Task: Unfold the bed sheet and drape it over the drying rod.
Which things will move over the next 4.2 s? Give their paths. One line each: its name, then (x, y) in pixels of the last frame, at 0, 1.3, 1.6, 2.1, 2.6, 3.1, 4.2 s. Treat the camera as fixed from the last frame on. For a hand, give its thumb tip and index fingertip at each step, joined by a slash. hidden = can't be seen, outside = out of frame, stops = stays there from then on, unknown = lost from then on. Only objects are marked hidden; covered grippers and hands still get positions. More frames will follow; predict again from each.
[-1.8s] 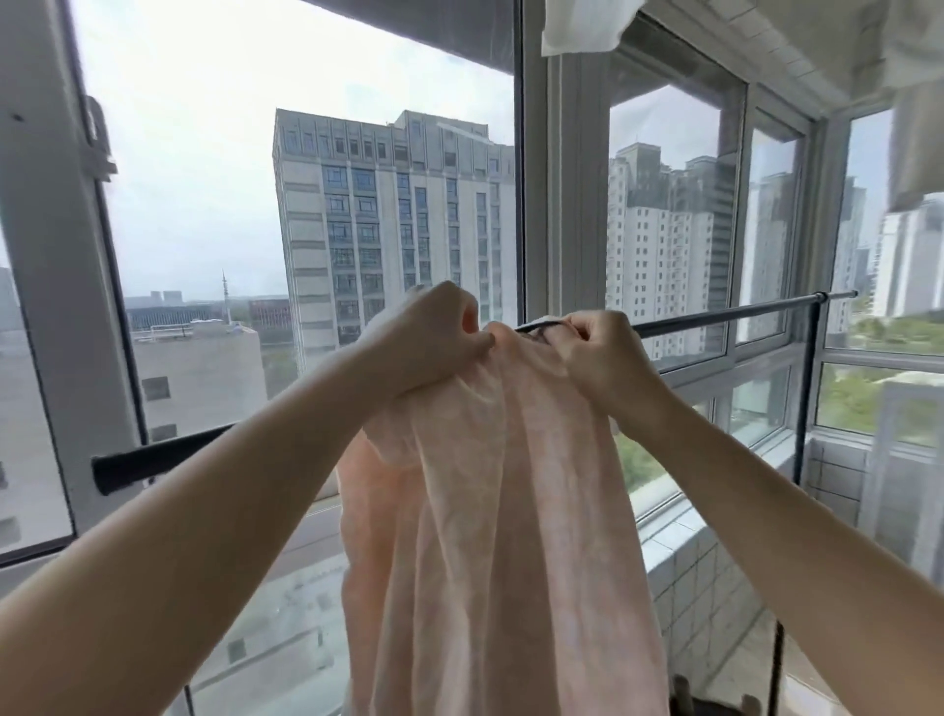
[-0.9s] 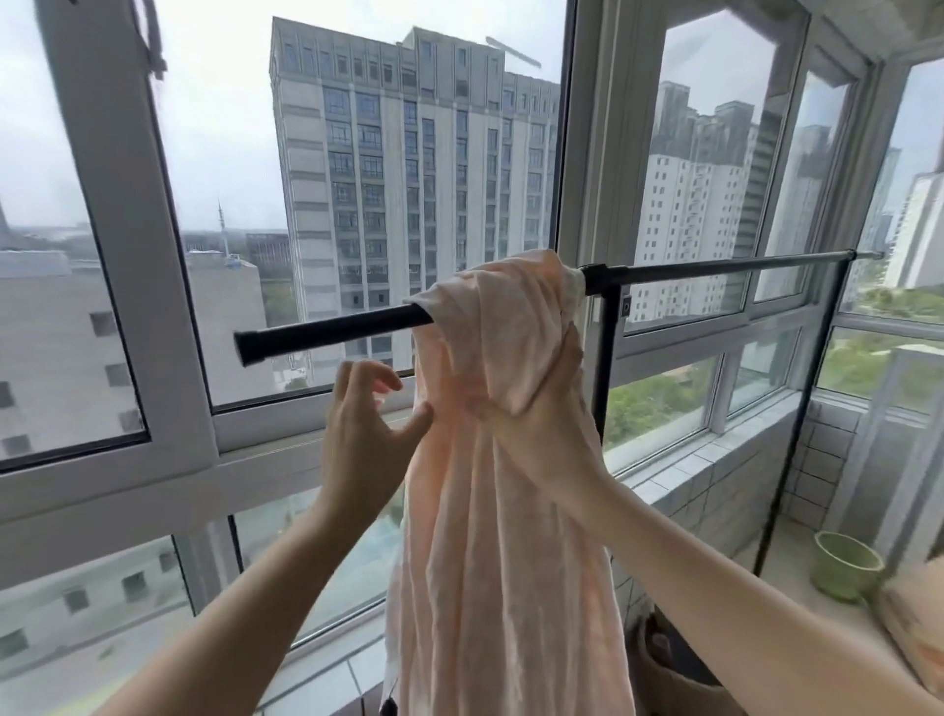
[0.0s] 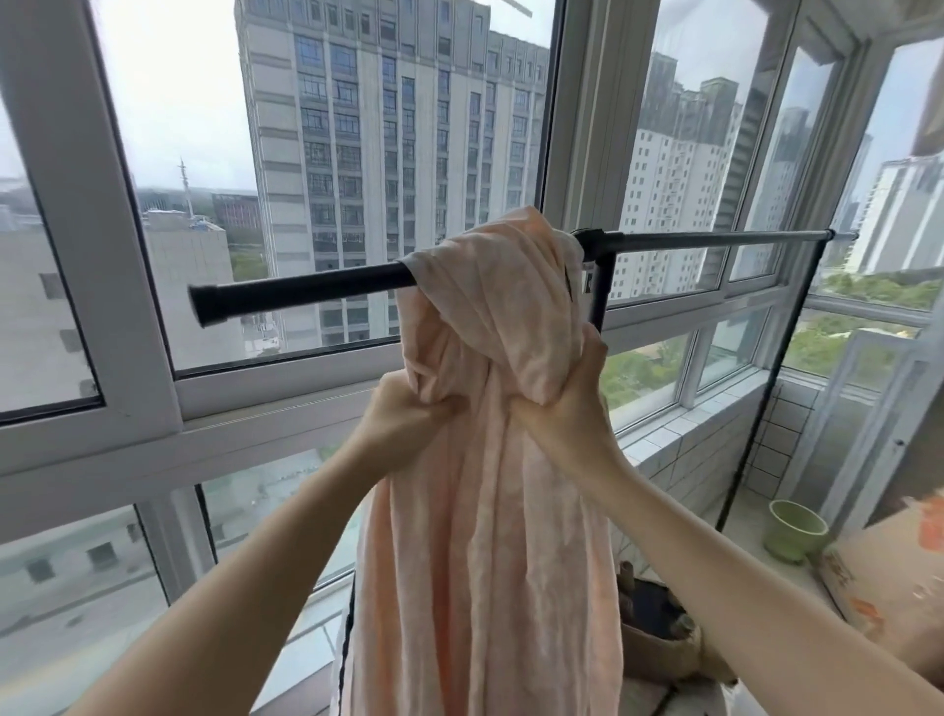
pink bed sheet with navy trim: (487, 480) (490, 504) (482, 508) (490, 515) (481, 528) (483, 518) (479, 510)
left hand: (463, 399)/(455, 387) (432, 472)/(409, 399) (470, 394)/(399, 321) (425, 394)/(417, 348) (429, 487)/(428, 438) (429, 529)/(422, 493) (412, 505)/(423, 437)
right hand: (505, 386)/(571, 320) (543, 382)/(546, 307) (489, 417)/(565, 340) (537, 426)/(555, 350) (481, 451)/(546, 372) (535, 437)/(561, 366) (499, 469)/(552, 408)

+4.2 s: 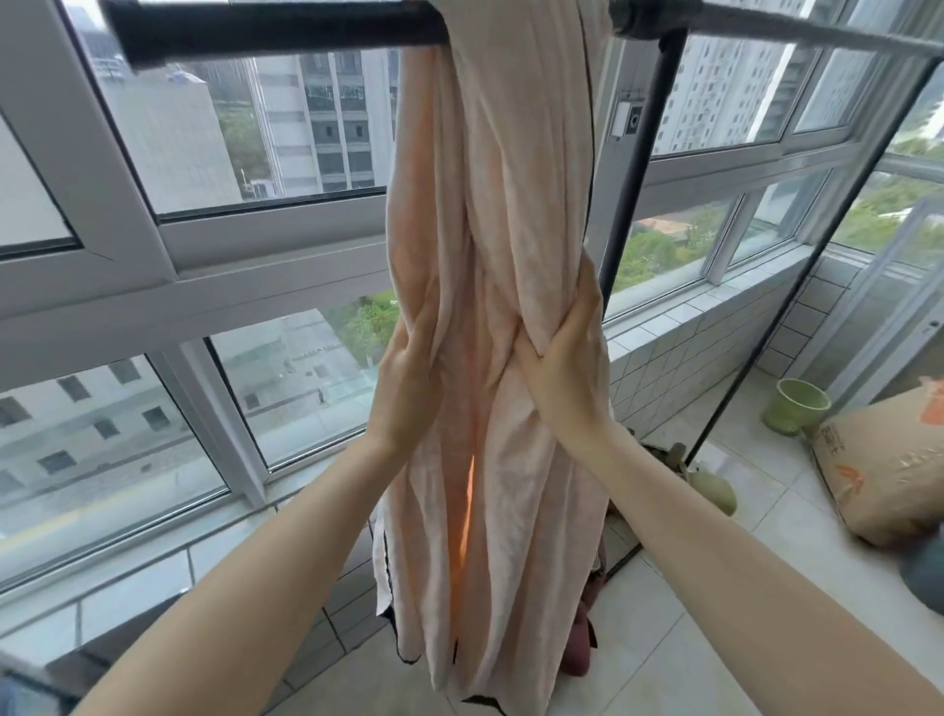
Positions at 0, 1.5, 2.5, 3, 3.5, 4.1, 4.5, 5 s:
pink bed sheet with navy trim: (494, 362) (484, 385) (478, 374) (490, 306) (522, 265) (485, 248) (427, 301) (413, 324)
left hand: (423, 357)/(434, 285) (416, 387)/(436, 320) (438, 317)/(411, 235) (347, 26)/(360, 24) outside outside (229, 15)/outside (194, 35)/outside
right hand: (518, 319)/(583, 249) (578, 324)/(611, 252) (492, 314)/(578, 225) (596, 51)/(611, 112) outside outside outside outside/(296, 15)

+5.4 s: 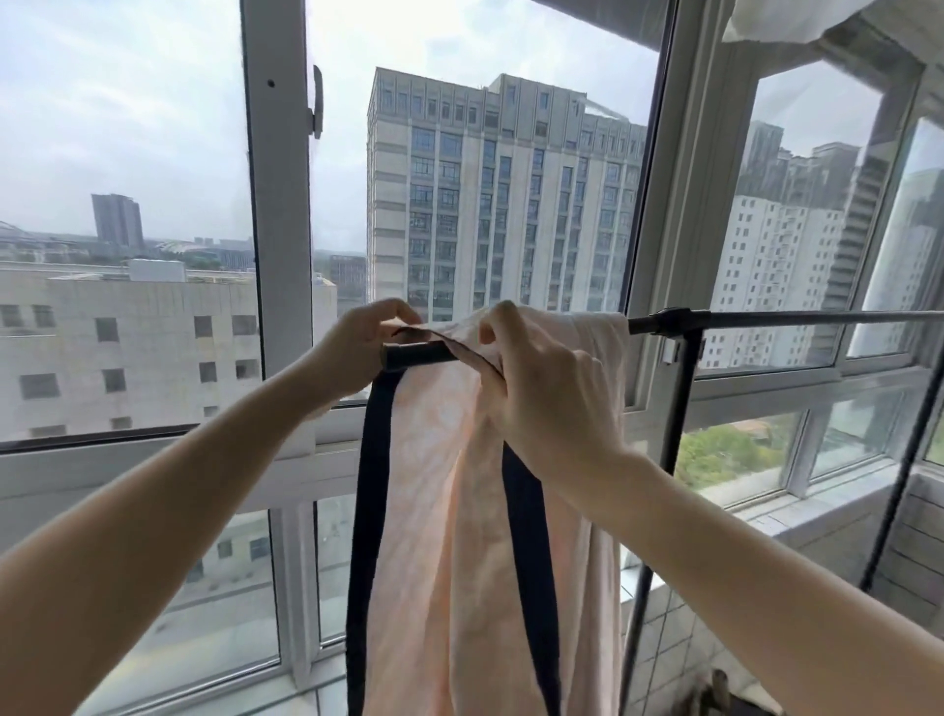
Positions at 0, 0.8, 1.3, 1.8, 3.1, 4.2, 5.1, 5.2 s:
pink bed sheet with navy trim: (487, 539) (513, 555) (514, 621) (484, 616) (503, 595) (507, 592) (521, 584) (523, 583)
left hand: (418, 346)/(419, 342) (405, 359)/(395, 356) (431, 426)/(415, 415) (398, 453)/(400, 458) (408, 675)/(415, 660) outside outside outside
right hand: (472, 351)/(491, 342) (506, 369)/(498, 371) (472, 446)/(459, 432) (512, 530)/(494, 495) (467, 712)/(471, 689) outside (418, 693)/(423, 710) (429, 692)/(433, 713)

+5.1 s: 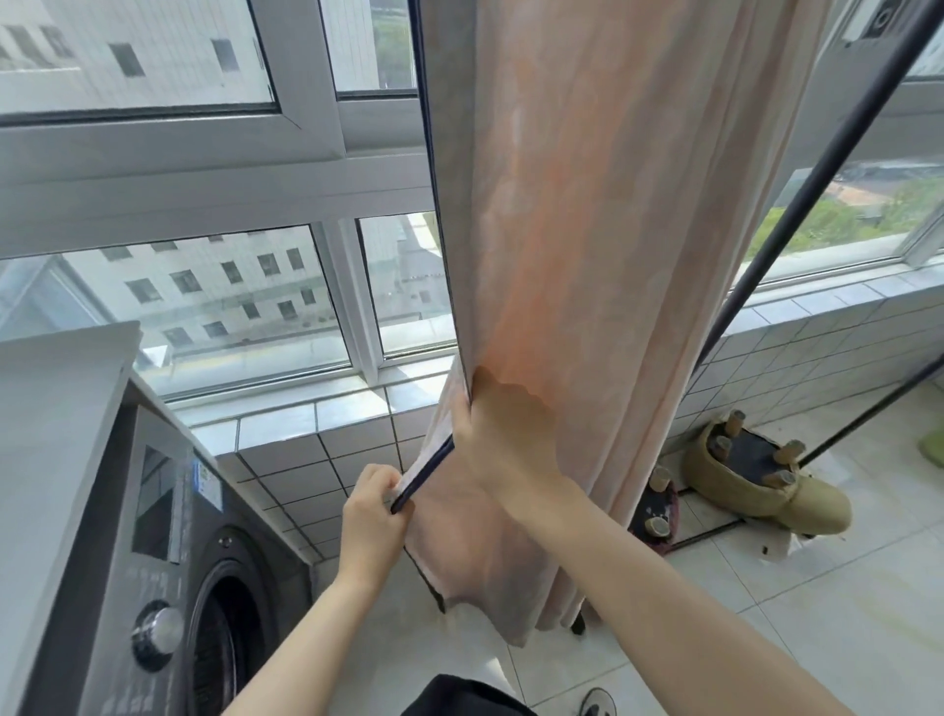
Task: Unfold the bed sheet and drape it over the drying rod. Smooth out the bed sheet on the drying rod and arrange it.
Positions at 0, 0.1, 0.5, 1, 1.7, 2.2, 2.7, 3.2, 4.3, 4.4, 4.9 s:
pink bed sheet with navy trim: (583, 303) (585, 303) (579, 306) (581, 273) (697, 258) (701, 166) (709, 137) (763, 126) (781, 158) (780, 153) (751, 162)
left hand: (403, 500)/(404, 501) (384, 504)/(382, 518) (369, 562)/(356, 571) (434, 430)/(425, 399) outside outside outside outside outside outside outside
right hand: (466, 383)/(471, 397) (477, 384)/(480, 399) (495, 417)/(476, 404) (441, 409)/(442, 405) (721, 74)/(708, 12) outside outside outside outside outside outside

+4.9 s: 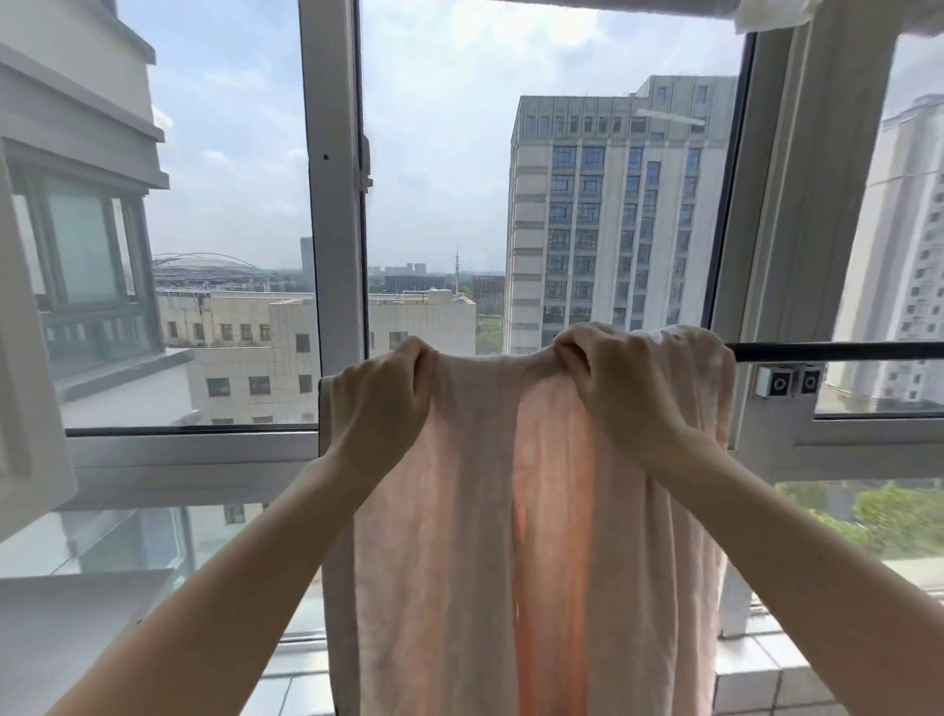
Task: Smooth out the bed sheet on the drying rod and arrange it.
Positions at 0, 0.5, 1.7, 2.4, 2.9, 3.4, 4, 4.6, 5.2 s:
pink bed sheet with navy trim: (524, 531) (549, 522) (563, 506) (571, 513) (583, 507) (585, 500) (587, 498) (588, 517) (539, 522)
left hand: (427, 348)/(424, 369) (460, 353)/(449, 362) (453, 354)/(444, 366) (528, 360)/(520, 357) (510, 344)/(506, 347) (449, 335)/(450, 343) (553, 353)/(542, 353) (549, 355)/(546, 349) (535, 359)/(538, 343)
right hand: (563, 345)/(560, 349) (590, 344)/(576, 327) (549, 346)/(548, 353) (576, 357)/(574, 351) (587, 357)/(588, 336) (661, 333)/(651, 326) (702, 354)/(727, 335) (652, 383)/(716, 340) (567, 373)/(639, 325)

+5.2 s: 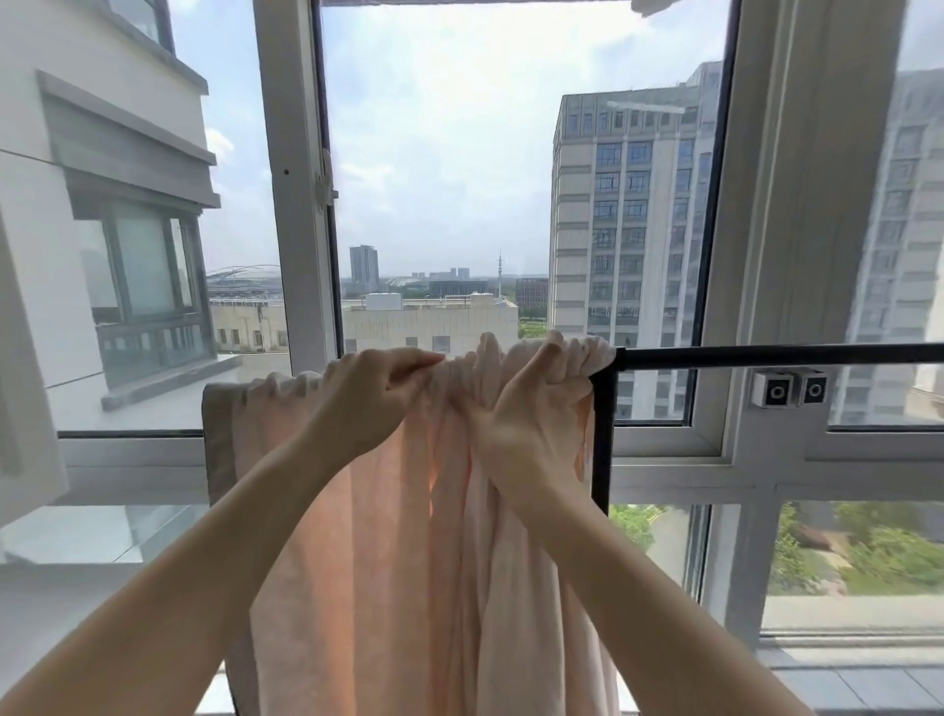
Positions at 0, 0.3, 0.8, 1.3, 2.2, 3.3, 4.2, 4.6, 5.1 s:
pink bed sheet with navy trim: (420, 539) (411, 546) (502, 534) (524, 529) (523, 518) (601, 495) (651, 508) (628, 504) (633, 511)
left hand: (432, 369)/(441, 353) (414, 366)/(440, 349) (449, 365)/(441, 368) (483, 363)/(486, 362) (485, 353)/(490, 345) (650, 347)/(644, 348) (675, 347)/(652, 347) (698, 343)/(666, 347) (681, 338)/(667, 352)
right hand: (459, 384)/(542, 332) (508, 363)/(533, 315) (690, 306)/(710, 281) (603, 331)/(605, 315) (671, 318)/(651, 318) (773, 343)/(755, 342) (829, 374)/(860, 354) (722, 368)/(817, 311) (807, 321)/(824, 296)

